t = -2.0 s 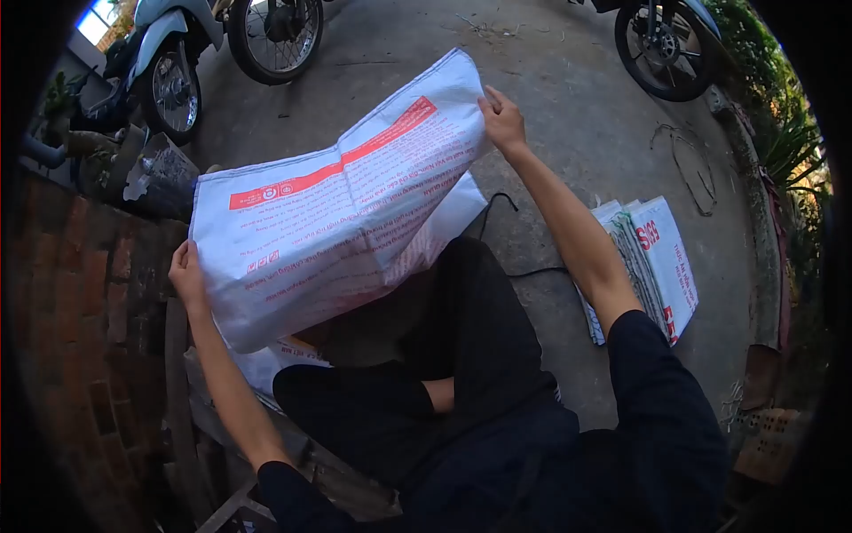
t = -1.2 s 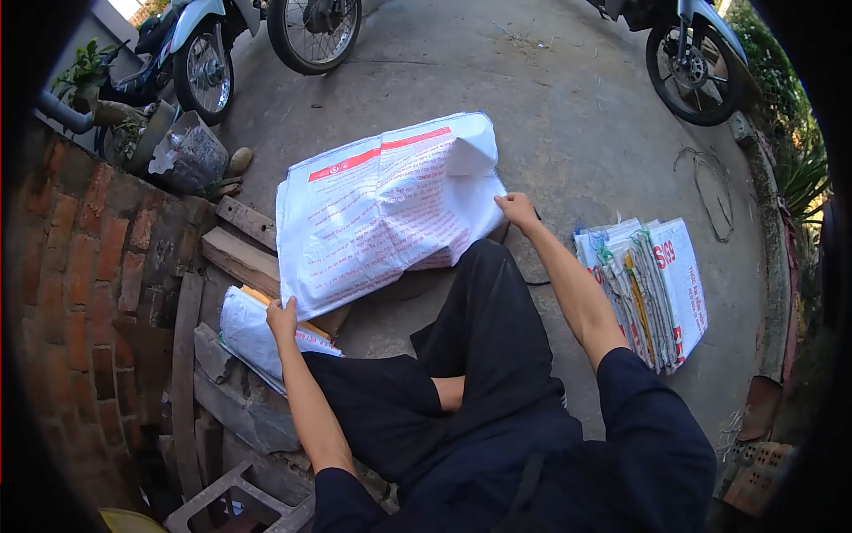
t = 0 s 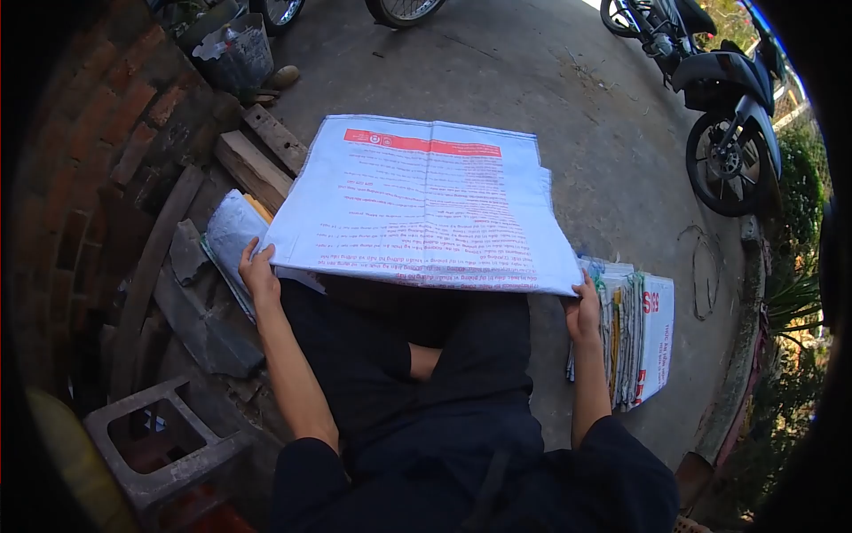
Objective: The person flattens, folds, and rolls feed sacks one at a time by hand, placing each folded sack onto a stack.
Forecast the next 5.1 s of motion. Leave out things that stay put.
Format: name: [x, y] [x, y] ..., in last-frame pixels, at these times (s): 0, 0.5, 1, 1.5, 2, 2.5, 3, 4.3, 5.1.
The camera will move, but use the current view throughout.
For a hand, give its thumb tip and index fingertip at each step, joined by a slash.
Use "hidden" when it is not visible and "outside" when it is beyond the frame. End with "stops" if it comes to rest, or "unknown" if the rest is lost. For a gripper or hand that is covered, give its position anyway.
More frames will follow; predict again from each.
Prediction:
white feed sack with red text and red stripe: [426, 211] [423, 225] [425, 235] [428, 234] [502, 234] [486, 256] [493, 245] [485, 271] [475, 277]
left hand: [272, 246]/[257, 236] [270, 256]/[260, 233] [268, 241]/[268, 236] [273, 191]/[275, 184] [548, 342]/[560, 337] [415, 291]/[417, 258] [445, 305]/[462, 281] [438, 247]/[439, 253] [443, 304]/[445, 299]
right hand: [573, 289]/[579, 269] [566, 286]/[563, 285] [554, 326]/[563, 294] [563, 312]/[558, 297] [587, 294]/[554, 293] [545, 318]/[542, 305] [557, 292]/[578, 264] [438, 360]/[422, 348] [492, 315]/[515, 277]

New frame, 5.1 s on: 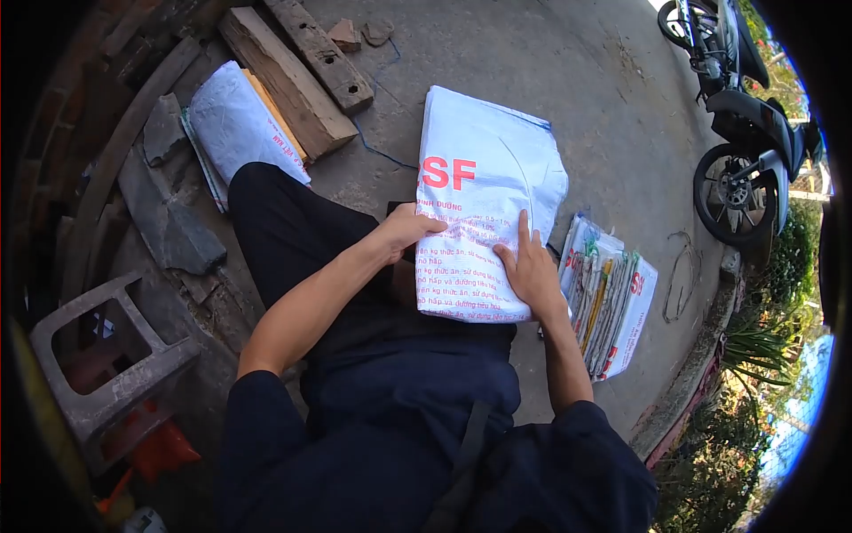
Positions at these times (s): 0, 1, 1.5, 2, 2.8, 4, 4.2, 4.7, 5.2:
white feed sack with red text and red stripe: [489, 200] [484, 201] [486, 200] [504, 203] [511, 241] [509, 237] [483, 231] [489, 213] [483, 210]
left hand: [448, 220]/[448, 216] [437, 206]/[437, 201] [432, 191]/[421, 178] [443, 230]/[468, 204] [446, 266]/[459, 240] [418, 277]/[410, 249] [405, 261]/[406, 247] [415, 214]/[419, 223] [428, 217]/[430, 201]
right hand: [498, 245]/[529, 212] [506, 202]/[527, 179] [546, 220]/[531, 221] [591, 271]/[584, 253] [591, 281]/[592, 265] [588, 309]/[593, 260] [566, 282]/[568, 258] [570, 249]/[576, 235] [514, 188]/[523, 155]

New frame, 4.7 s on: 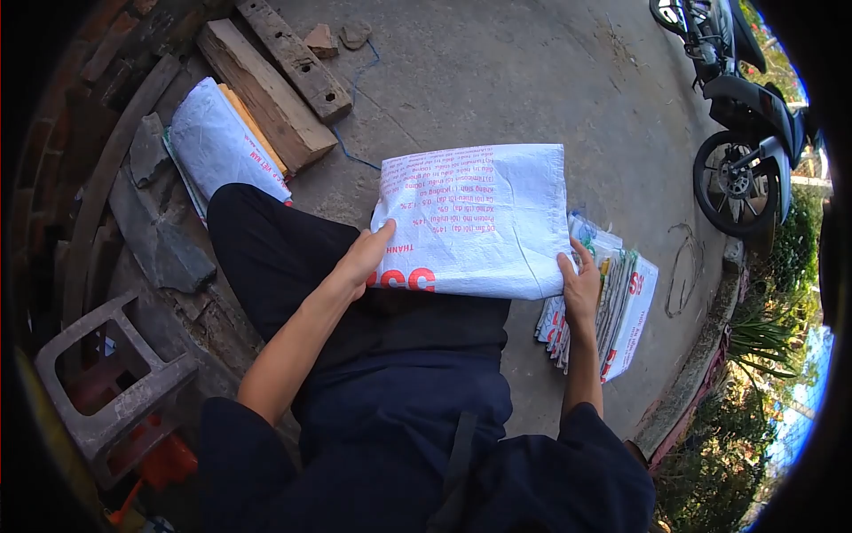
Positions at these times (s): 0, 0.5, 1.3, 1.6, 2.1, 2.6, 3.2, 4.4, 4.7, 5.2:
white feed sack with red text and red stripe: [473, 220] [464, 218] [383, 132] [390, 138] [391, 138] [395, 141] [404, 131] [404, 153] [422, 163] [415, 144]
left hand: [394, 226]/[401, 233] [406, 230]/[409, 211] [331, 154]/[329, 144] [347, 164]/[345, 162] [335, 146]/[329, 155] [352, 151]/[343, 153] [374, 168]/[379, 180] [356, 173]/[334, 158] [364, 176]/[359, 176] [364, 156]/[373, 153]
right hand: [560, 255]/[567, 239] [496, 194]/[505, 158] [415, 200]/[414, 162] [421, 197]/[414, 158] [407, 199]/[404, 181] [404, 207]/[395, 177] [431, 157]/[422, 155] [433, 189]/[443, 173] [470, 198]/[464, 178] [474, 184]/[467, 170]

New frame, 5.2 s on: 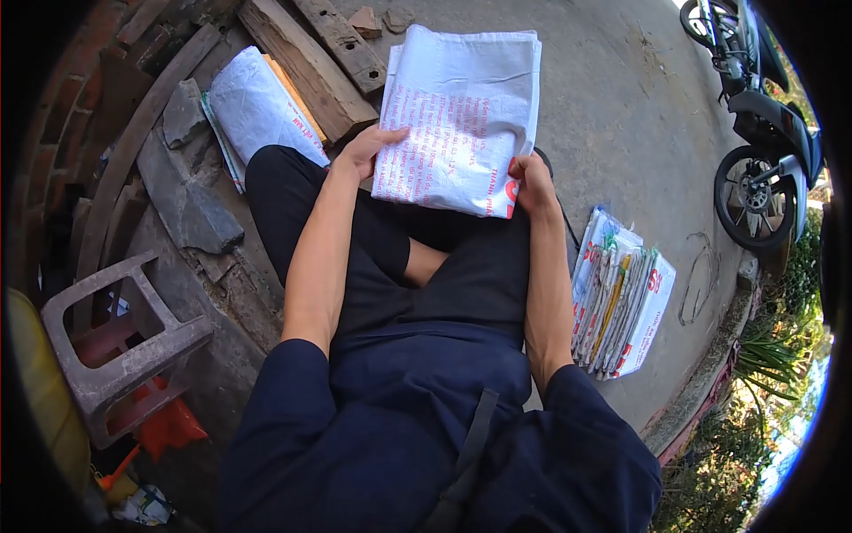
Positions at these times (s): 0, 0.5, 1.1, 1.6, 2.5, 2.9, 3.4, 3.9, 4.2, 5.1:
white feed sack with red text and red stripe: [458, 123] [395, 106] [403, 111] [415, 94] [432, 102] [424, 100] [413, 100] [414, 113] [429, 128] [430, 137]
left hand: [409, 129]/[416, 128] [356, 113]/[335, 135] [370, 123]/[359, 134] [416, 114]/[391, 93] [452, 151]/[444, 140] [384, 112]/[385, 122] [369, 115]/[350, 130] [379, 117]/[361, 97] [439, 153]/[429, 142] [432, 181]/[421, 178]
right hand: [511, 165]/[506, 152] [435, 157]/[452, 135] [417, 148]/[420, 124] [443, 115]/[399, 122] [441, 128]/[440, 125] [425, 125]/[410, 113] [439, 144]/[468, 126] [454, 142]/[447, 143] [458, 154]/[453, 160] [474, 139]/[481, 129]

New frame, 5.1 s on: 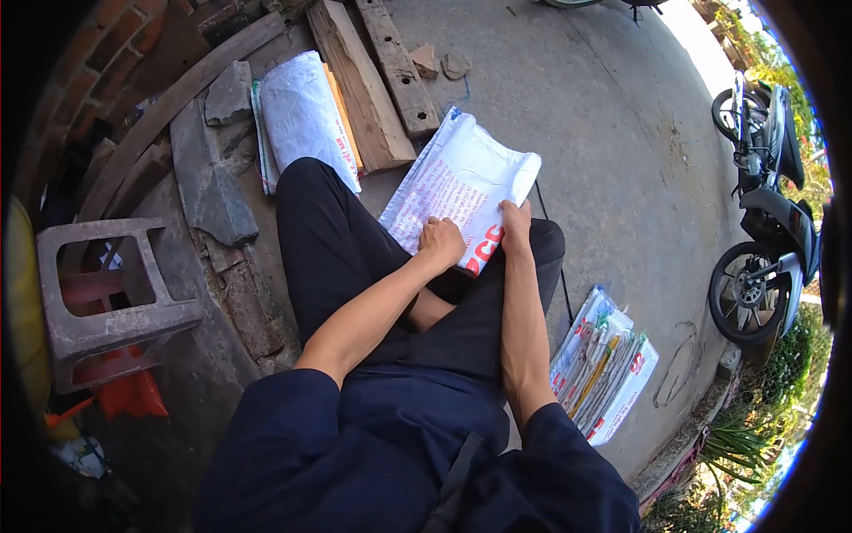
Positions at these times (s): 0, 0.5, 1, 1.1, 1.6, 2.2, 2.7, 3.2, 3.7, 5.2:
white feed sack with red text and red stripe: [461, 191] [448, 181] [443, 174] [444, 173] [445, 169] [440, 180] [447, 176] [450, 171] [403, 84] [299, 113]
left hand: [453, 234]/[442, 228] [444, 195]/[452, 210] [416, 198]/[409, 189] [411, 197]/[403, 187] [423, 196]/[415, 170] [427, 191]/[395, 176] [421, 191]/[400, 181] [428, 198]/[403, 188] [379, 157]/[380, 137] [287, 98]/[253, 80]
right hand: [501, 202]/[509, 194] [450, 177]/[467, 163] [447, 176]/[440, 163] [433, 198]/[434, 172] [428, 193]/[444, 163] [437, 167]/[447, 138] [431, 205]/[469, 163] [444, 212]/[445, 198] [421, 150]/[417, 123] [370, 250]/[375, 232]

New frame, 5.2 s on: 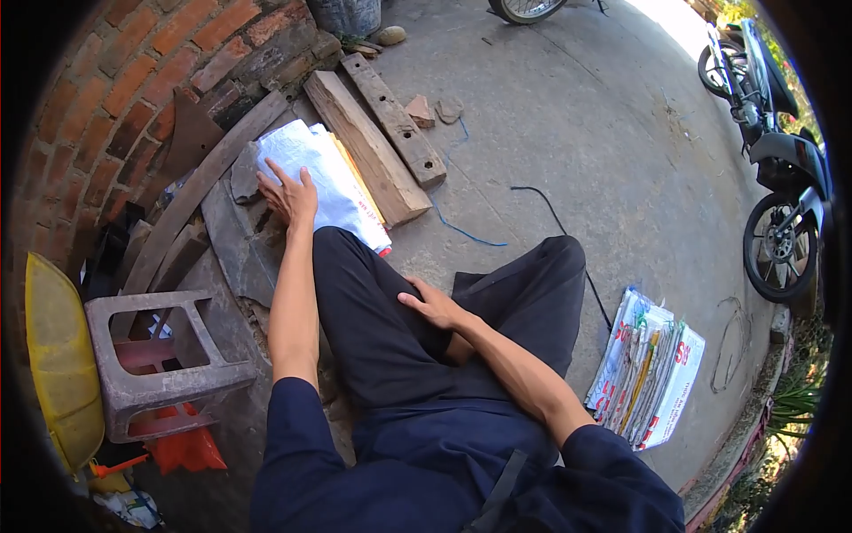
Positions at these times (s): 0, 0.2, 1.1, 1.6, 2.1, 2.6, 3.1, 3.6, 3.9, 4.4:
white feed sack with red logo and green stitching: [676, 384] [676, 384] [676, 384] [676, 384] [676, 396] [679, 393] [682, 390] [676, 224] [544, 150] [494, 231]
left hand: [304, 172]/[269, 160] [317, 167]/[293, 147] [344, 185]/[324, 158] [343, 193]/[333, 166] [340, 187]/[333, 164] [332, 188]/[327, 167] [331, 190]/[327, 169] [374, 182]/[371, 165] [513, 280]/[499, 165] [489, 248]/[479, 233]
right hand: [401, 296]/[405, 279] [406, 293]/[409, 276] [405, 293]/[406, 278] [585, 299]/[606, 276] [638, 380]/[664, 379] [663, 379]/[670, 374] [675, 374]/[680, 375] [729, 231]/[723, 217] [613, 160]/[598, 143] [511, 231]/[511, 213]

